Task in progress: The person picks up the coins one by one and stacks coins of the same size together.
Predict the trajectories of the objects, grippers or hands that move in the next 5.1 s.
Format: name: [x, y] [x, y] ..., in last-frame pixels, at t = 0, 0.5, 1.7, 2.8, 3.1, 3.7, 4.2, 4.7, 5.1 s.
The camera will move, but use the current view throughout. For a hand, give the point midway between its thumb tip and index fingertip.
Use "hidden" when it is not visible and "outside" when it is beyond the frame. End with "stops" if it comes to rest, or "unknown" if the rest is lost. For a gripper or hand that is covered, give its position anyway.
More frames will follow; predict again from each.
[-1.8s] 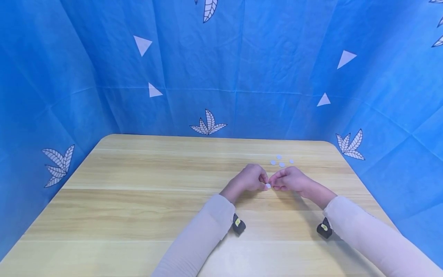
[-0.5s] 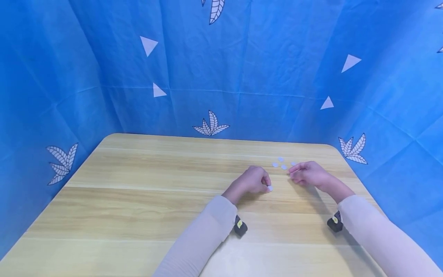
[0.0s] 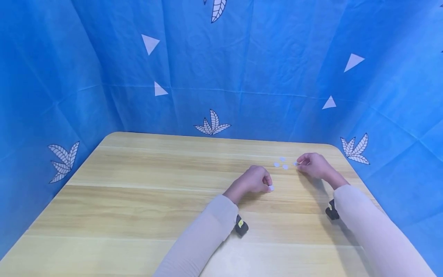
small silver coin: [296, 163] [296, 164] [295, 163] [299, 165] [301, 167] [304, 172] [303, 175] [301, 179] [296, 182]
right hand: [296, 166] [293, 164] [293, 165] [298, 164] [300, 166] [302, 171] [301, 176] [298, 178] [293, 181]

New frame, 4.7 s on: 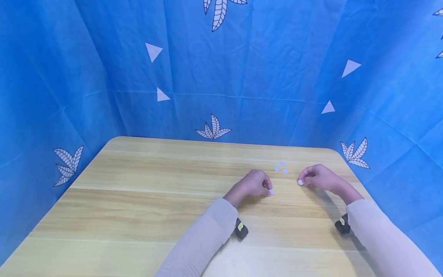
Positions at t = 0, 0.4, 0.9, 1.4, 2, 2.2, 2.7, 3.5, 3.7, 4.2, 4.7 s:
small silver coin: [300, 182] [296, 185] [289, 187] [282, 188] [278, 189] [275, 191] [273, 191] stops
right hand: [298, 182] [293, 184] [286, 187] [280, 188] [277, 190] [275, 190] [274, 192] [272, 191] [273, 190] [275, 190] [281, 181]

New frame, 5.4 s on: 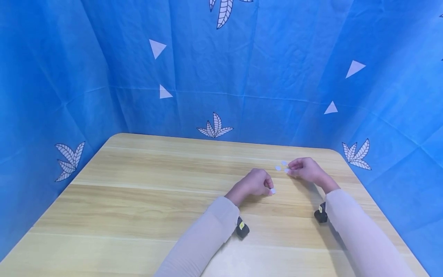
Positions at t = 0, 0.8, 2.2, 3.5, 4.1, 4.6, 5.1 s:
silver coin: [287, 171] [287, 171] [294, 180] [293, 191] stops
right hand: [286, 169] [284, 172] [292, 182] [292, 192] [289, 193] stops

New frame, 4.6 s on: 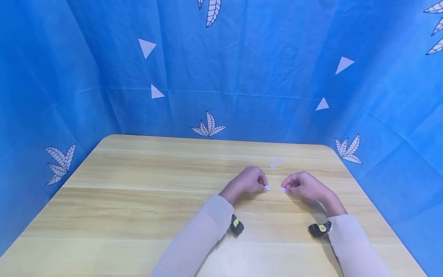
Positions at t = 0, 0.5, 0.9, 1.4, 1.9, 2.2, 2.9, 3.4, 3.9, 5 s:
left hand: [264, 190] [264, 190] [265, 189] [272, 177] [272, 164] [273, 162] [272, 167] [271, 169] [271, 167] [264, 169]

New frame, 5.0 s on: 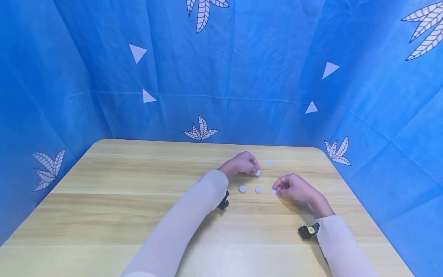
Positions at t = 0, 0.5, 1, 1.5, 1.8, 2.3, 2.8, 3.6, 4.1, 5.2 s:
silver coin: [258, 172] [259, 178] [263, 182] [267, 185] [269, 187] [272, 188] [270, 188] [272, 189] stops
left hand: [255, 172] [256, 177] [262, 182] [264, 185] [266, 186] [268, 187] [265, 187] [267, 190] stops

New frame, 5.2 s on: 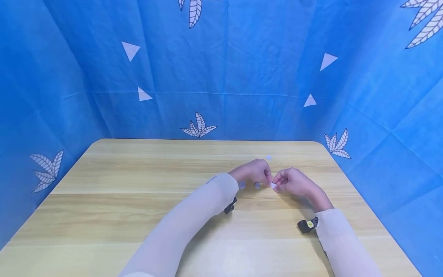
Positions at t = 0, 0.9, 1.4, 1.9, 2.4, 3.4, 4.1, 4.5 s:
left hand: [267, 185] [268, 161] [269, 158] [268, 160] [268, 162] [268, 161] [271, 157] [271, 157]

